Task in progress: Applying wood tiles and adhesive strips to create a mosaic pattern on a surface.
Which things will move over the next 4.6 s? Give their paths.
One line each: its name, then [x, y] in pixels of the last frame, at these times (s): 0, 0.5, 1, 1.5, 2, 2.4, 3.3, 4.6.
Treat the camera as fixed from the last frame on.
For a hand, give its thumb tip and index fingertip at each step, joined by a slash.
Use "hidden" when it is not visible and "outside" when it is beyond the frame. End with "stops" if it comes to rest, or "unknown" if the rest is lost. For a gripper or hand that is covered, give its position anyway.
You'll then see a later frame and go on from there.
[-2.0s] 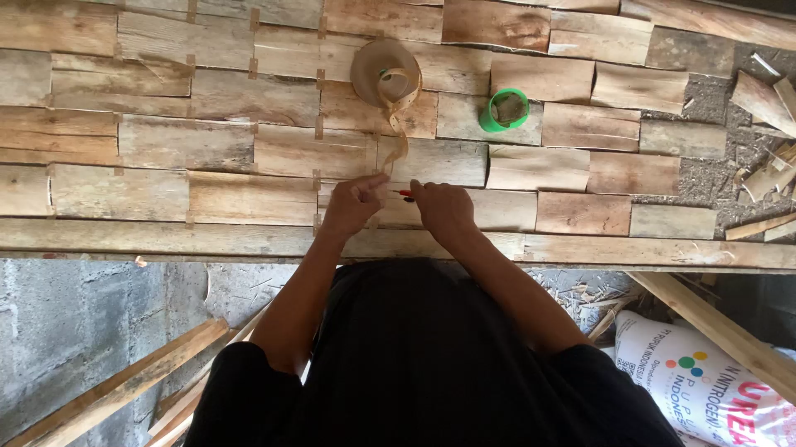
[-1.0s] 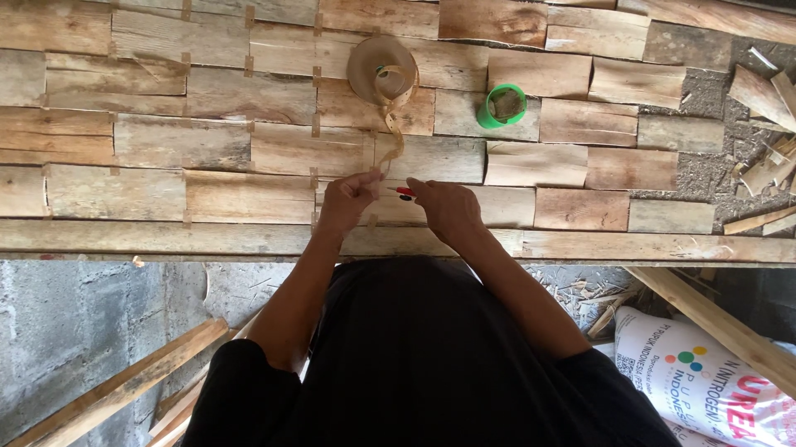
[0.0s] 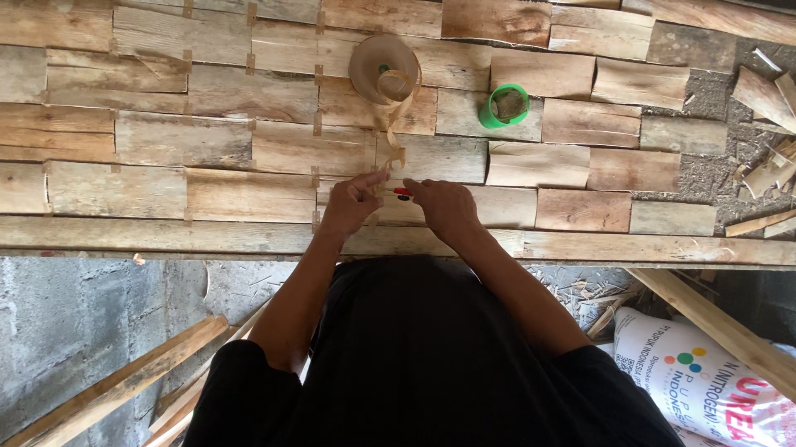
brown paper tape strip: [394, 150] [394, 151] [390, 147] [392, 153] [403, 154] [402, 150] [356, 139] [370, 136]
left hand: [381, 202]/[385, 173] [384, 204]/[389, 176] [376, 185]/[376, 173] [379, 187]/[380, 166] [386, 200]/[390, 166] [386, 202]/[391, 169] [370, 175]/[371, 165] [388, 196]/[391, 167]
right hand: [421, 202]/[407, 181] [417, 207]/[410, 187] [433, 201]/[428, 188] [424, 198]/[417, 176] [421, 196]/[412, 177] [428, 199]/[411, 178] [436, 201]/[430, 188] [425, 196]/[415, 176]

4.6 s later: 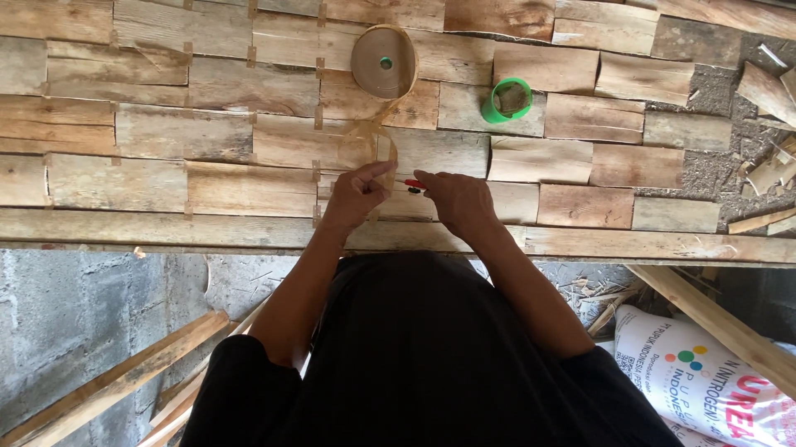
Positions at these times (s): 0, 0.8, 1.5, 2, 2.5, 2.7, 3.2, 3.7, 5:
left hand: [389, 193]/[392, 164] [381, 183]/[385, 164] [386, 191]/[388, 166] [389, 194]/[393, 170] [369, 174]/[370, 167] [372, 177]/[373, 165] [384, 188]/[385, 163] [387, 195]/[390, 167] [376, 178]/[376, 171]
right hand: [425, 193]/[416, 173] [425, 194]/[415, 172] [422, 194]/[411, 174] [426, 196]/[414, 180] [438, 198]/[430, 186] [435, 196]/[427, 180] [424, 192]/[415, 171] [427, 192]/[412, 171] [435, 195]/[429, 180]

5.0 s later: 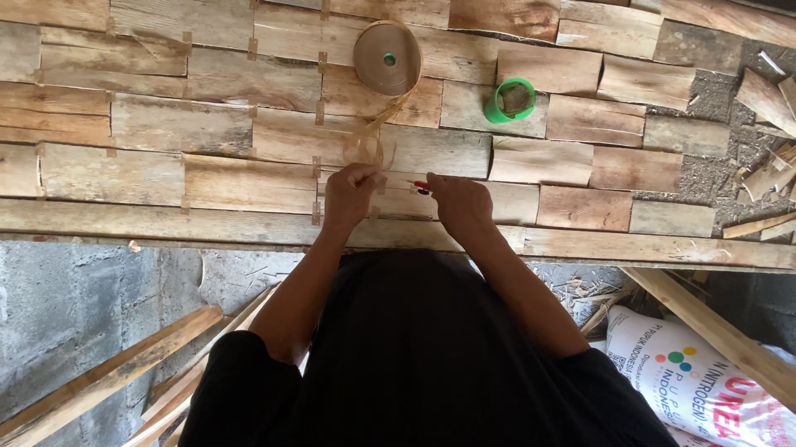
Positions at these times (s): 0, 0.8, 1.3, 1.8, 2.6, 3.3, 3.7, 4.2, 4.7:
red utility knife: [422, 185] [416, 181] [412, 181] [409, 182] [419, 184] [411, 179] [410, 178] [411, 179] [404, 180]
brown paper tape strip: [368, 134] [373, 133] [378, 133] [382, 136] [371, 133] [378, 139] [383, 138] stops
left hand: [377, 176]/[377, 168] [380, 185]/[388, 162] [384, 191]/[389, 163] [386, 192]/[391, 164] [370, 174]/[374, 160] [381, 180]/[382, 160] [385, 188]/[388, 159] [385, 188]/[387, 157] [390, 192]/[396, 161]
right hand: [436, 194]/[431, 179] [425, 192]/[418, 170] [422, 191]/[414, 170] [427, 192]/[416, 172] [434, 193]/[428, 180] [423, 190]/[416, 168] [421, 189]/[413, 166] [424, 187]/[412, 167] [431, 195]/[415, 168]

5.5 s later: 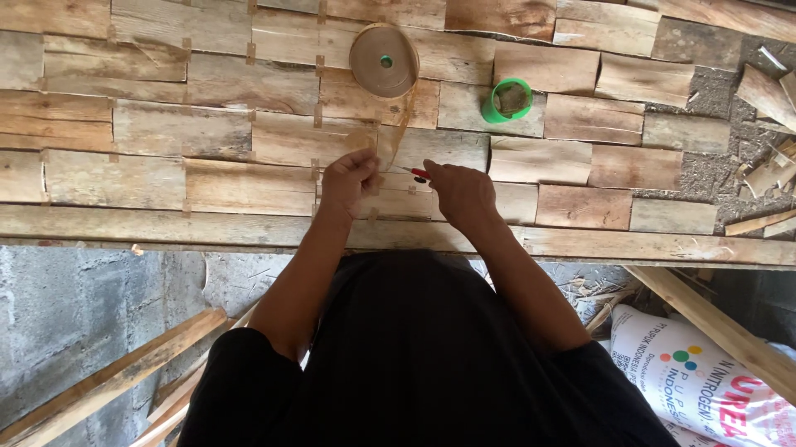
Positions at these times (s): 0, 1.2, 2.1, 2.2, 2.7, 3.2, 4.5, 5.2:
brown paper tape strip: [371, 142] [379, 123] [377, 127] [377, 127] [378, 129] [377, 130] [374, 129] [367, 131]
left hand: [372, 164]/[372, 152] [393, 180]/[393, 151] [395, 187]/[396, 155] [396, 187]/[396, 157] [396, 189]/[395, 157] [394, 189]/[394, 158] [390, 183]/[387, 151] [380, 169]/[381, 152]

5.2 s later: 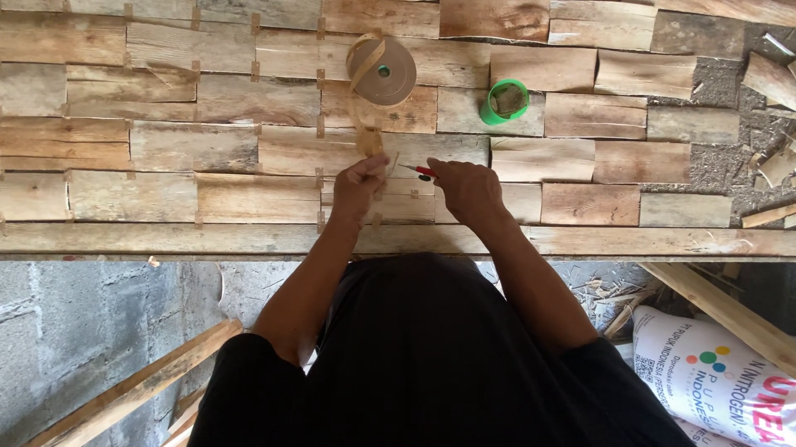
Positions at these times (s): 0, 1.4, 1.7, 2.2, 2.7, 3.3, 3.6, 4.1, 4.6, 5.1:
red utility knife: [427, 171] [413, 173] [408, 177] [425, 173] [421, 172] [414, 172] [412, 173] [406, 176] [409, 178] [425, 176]
brown paper tape strip: [369, 138] [376, 139] [377, 138] [367, 135] [369, 136] [375, 128] [375, 123] [375, 122] [370, 121] [364, 123]
left hand: [383, 173]/[384, 157] [392, 189]/[393, 156] [396, 190]/[397, 155] [371, 169]/[373, 154] [382, 173]/[383, 155] [390, 187]/[392, 155] [390, 187]/[392, 155] [387, 185]/[387, 156] [387, 182]/[381, 152] [373, 177]/[368, 158]
right hand: [435, 181]/[430, 164] [434, 180]/[417, 163] [428, 186]/[417, 167] [438, 181]/[435, 173] [428, 182]/[422, 161] [425, 180]/[416, 161] [426, 180]/[416, 162] [423, 183]/[413, 165] [426, 185]/[424, 175] [437, 186]/[439, 178]

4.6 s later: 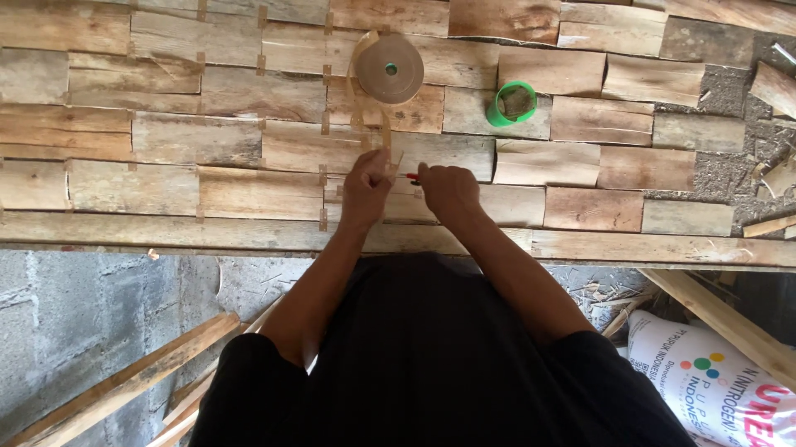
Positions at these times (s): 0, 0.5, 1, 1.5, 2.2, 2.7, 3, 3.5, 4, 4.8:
red utility knife: [413, 176] [429, 175] [433, 171] [428, 171] [419, 172] [416, 172] [415, 173] [409, 179] [422, 172] [418, 172]
left hand: [391, 180]/[385, 150] [376, 175]/[372, 156] [374, 163]/[376, 158] [386, 171]/[386, 158] [391, 184]/[392, 158] [394, 188]/[395, 158] [394, 188]/[394, 159] [393, 184]/[390, 157] [380, 171]/[381, 162] [392, 180]/[391, 157]
right hand: [430, 184]/[427, 174] [441, 185]/[443, 177] [444, 183]/[441, 166] [436, 181]/[434, 159] [430, 181]/[422, 161] [431, 180]/[419, 162] [431, 179]/[419, 163] [428, 184]/[419, 167] [440, 182]/[430, 167] [431, 180]/[423, 159]

